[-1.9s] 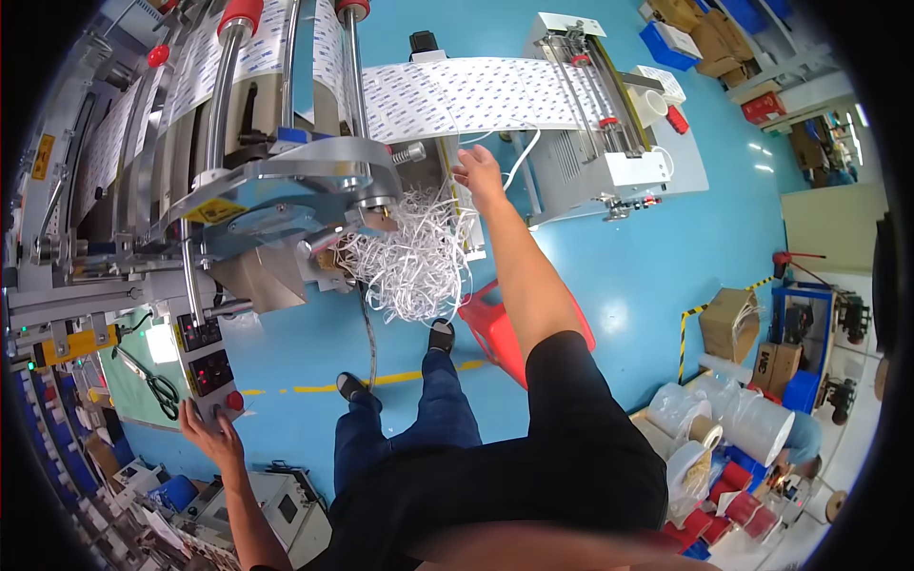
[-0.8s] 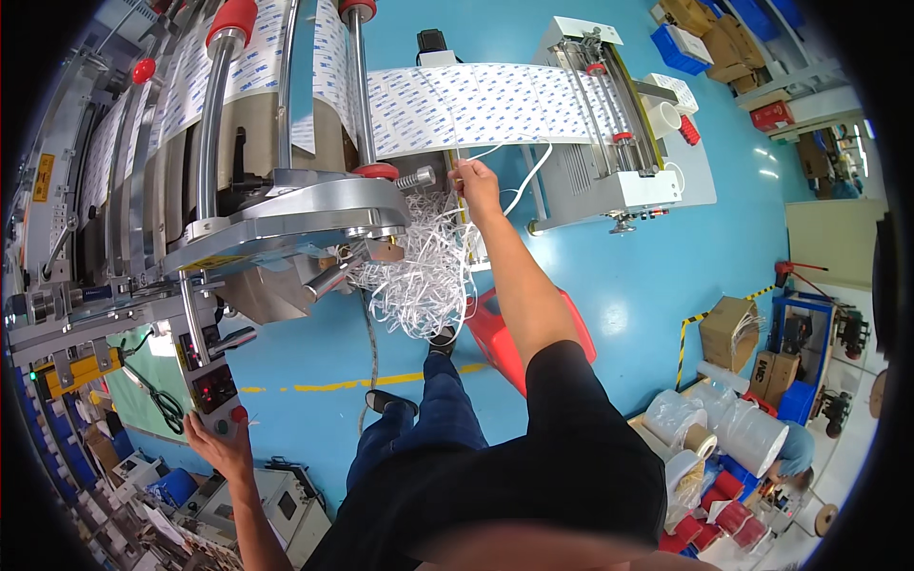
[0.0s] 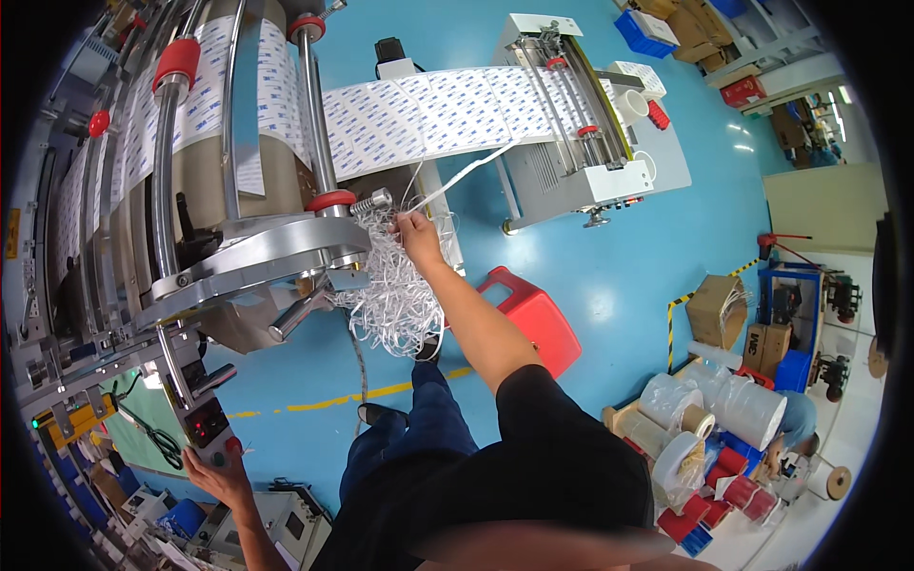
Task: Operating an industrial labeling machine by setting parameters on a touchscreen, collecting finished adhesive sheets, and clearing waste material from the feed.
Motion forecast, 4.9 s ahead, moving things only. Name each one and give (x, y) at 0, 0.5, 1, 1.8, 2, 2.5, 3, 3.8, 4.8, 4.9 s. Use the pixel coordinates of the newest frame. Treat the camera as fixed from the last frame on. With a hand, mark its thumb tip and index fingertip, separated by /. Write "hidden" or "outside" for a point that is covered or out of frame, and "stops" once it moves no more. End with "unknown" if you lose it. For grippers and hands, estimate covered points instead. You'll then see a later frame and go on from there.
left hand: (226, 450)/(185, 447) (228, 452)/(187, 450) (223, 462)/(186, 461) outside unknown
right hand: (399, 215)/(394, 222) (401, 228)/(398, 234) (398, 265)/(393, 266) (343, 495)/(348, 494) (309, 522)/(311, 519) (241, 503)/(245, 498) (196, 509)/(201, 508) (161, 498)/(164, 497) stops

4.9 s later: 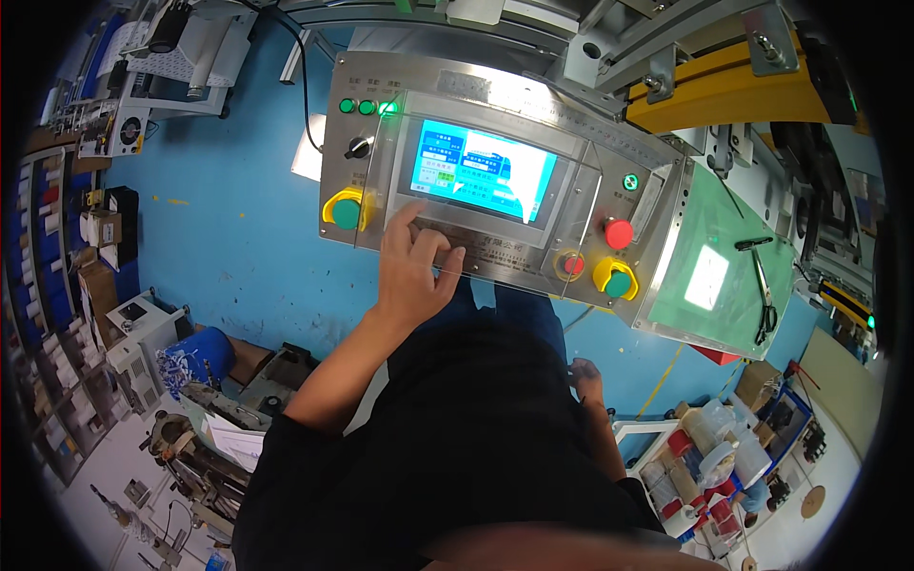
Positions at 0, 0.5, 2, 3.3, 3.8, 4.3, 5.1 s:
left hand: (456, 252)/(443, 250) (448, 248)/(433, 245) (593, 395)/(600, 385) (780, 406)/(780, 401) (752, 397)/(748, 396) (798, 358)/(796, 356) (834, 283)/(831, 283)
right hand: (574, 365)/(573, 362) (570, 368)/(569, 364) (588, 410)/(587, 406) (701, 458)/(698, 458) (786, 417)/(785, 415) (824, 333)/(822, 331) (824, 270)/(820, 269)

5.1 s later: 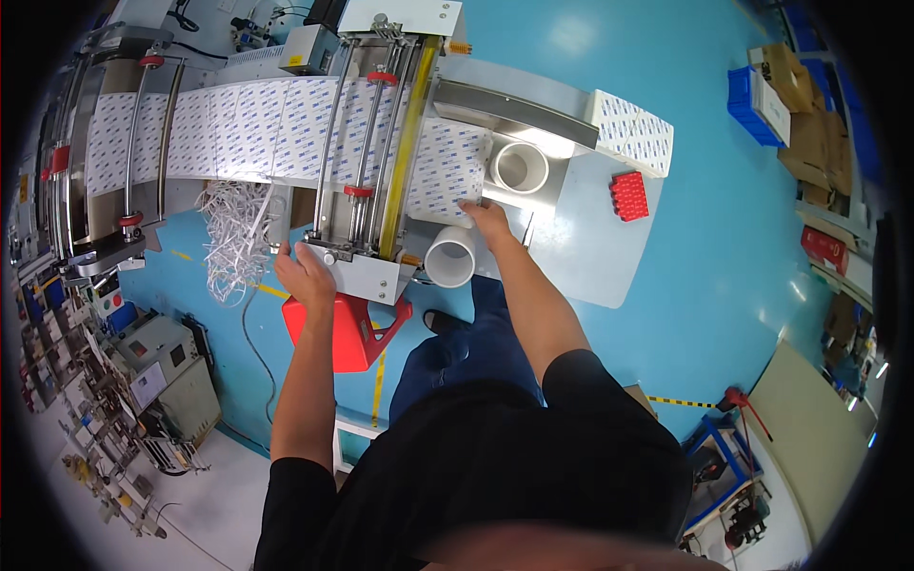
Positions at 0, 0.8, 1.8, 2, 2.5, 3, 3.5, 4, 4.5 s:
left hand: (298, 246)/(287, 245) (296, 244)/(288, 242) (298, 243)/(295, 241) (298, 243)/(295, 242) (298, 243)/(295, 240) (298, 241)/(296, 239) (298, 240)/(297, 239) (297, 240)/(296, 238) (304, 236)/(304, 236)
right hand: (462, 203)/(467, 204) (460, 194)/(463, 199) (457, 193)/(458, 195) (459, 192)/(459, 194) (459, 196)/(463, 197) (456, 192)/(458, 192) (456, 192)/(459, 193) (452, 187)/(456, 185) (448, 186)/(460, 177)

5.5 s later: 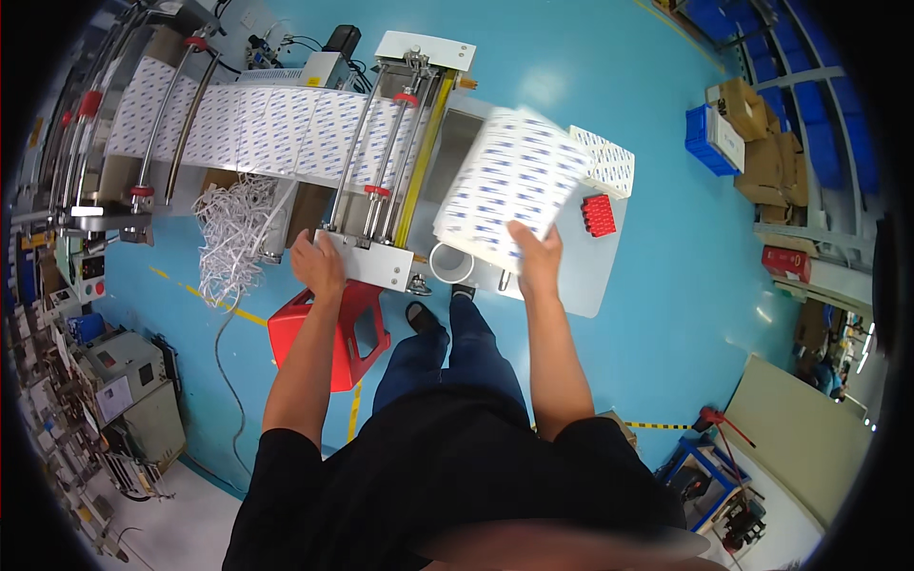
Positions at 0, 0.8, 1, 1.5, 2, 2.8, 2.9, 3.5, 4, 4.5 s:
stack of white 3M adhesive sheets: (511, 188) (579, 388) (600, 358) (585, 281) (577, 272) (578, 298) stops
left hand: (325, 237)/(312, 235) (566, 417)/(554, 382) (588, 372)/(577, 341) (569, 289)/(566, 270) (564, 283)/(556, 262) (570, 292)/(570, 286) (571, 291)/(570, 285) (570, 284)/(569, 282) (569, 285)/(566, 270) (569, 301)/(563, 282)
right hand: (511, 227)/(524, 209) (641, 394)/(629, 365) (623, 371)/(624, 344) (597, 292)/(612, 272) (587, 287)/(608, 266) (587, 314)/(596, 294) (587, 312)/(596, 292) (586, 310)/(598, 284) (592, 306)/(605, 277) (598, 315)/(625, 284)

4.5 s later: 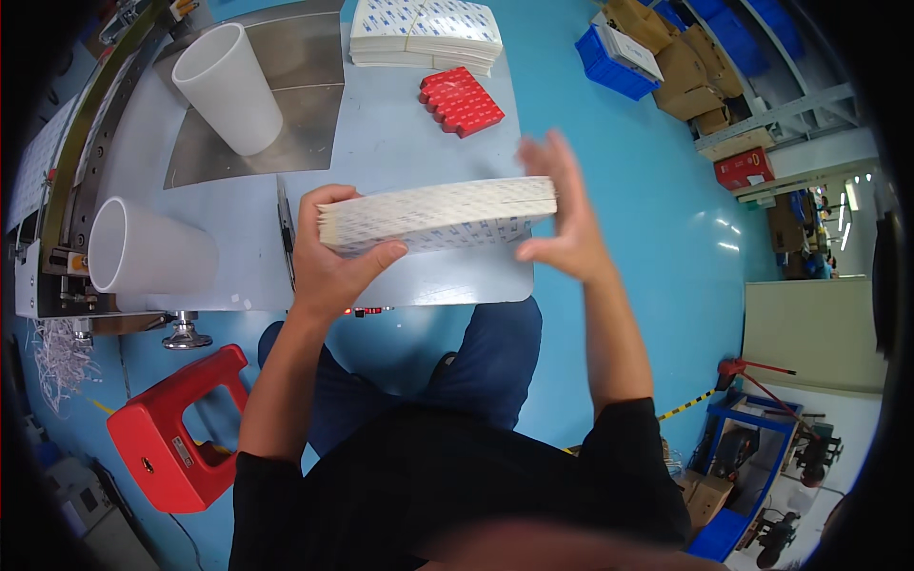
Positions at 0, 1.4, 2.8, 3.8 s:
stack of white 3M adhesive sheets: (437, 216) (431, 211) (396, 239) (847, 452)
left hand: (400, 249)/(351, 193) (396, 247)/(355, 200) (391, 268)/(347, 226) unknown
right hand: (517, 249)/(562, 124) (504, 262)/(526, 150) (452, 250)/(435, 156) unknown

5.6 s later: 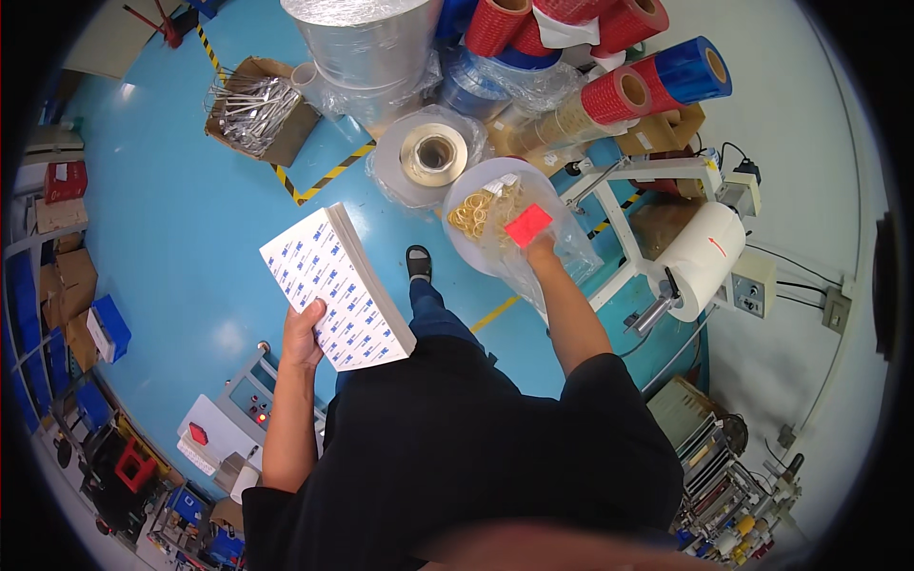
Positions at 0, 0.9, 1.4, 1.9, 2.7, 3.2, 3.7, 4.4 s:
stack of white 3M adhesive sheets: (337, 287) (356, 286) (339, 319) (202, 417) (146, 457) (152, 465) (114, 326) (124, 314)
tan rubber band: hidden hidden hidden (192, 366) (147, 476) (153, 466) (114, 326) (124, 314)
left hand: (320, 302)/(326, 274) (347, 295)/(347, 260) (306, 331)/(339, 283) (188, 428)/(191, 395) (146, 465)/(145, 453) (158, 470)/(162, 465) (109, 326)/(119, 324) (121, 313)/(132, 310)
right hand: (507, 222)/(514, 202) (558, 246)/(555, 246) (370, 273)/(368, 261) (179, 344)/(173, 336) (137, 469)/(137, 465) (145, 463)/(147, 459) (108, 324)/(113, 319) (117, 318)/(122, 312)

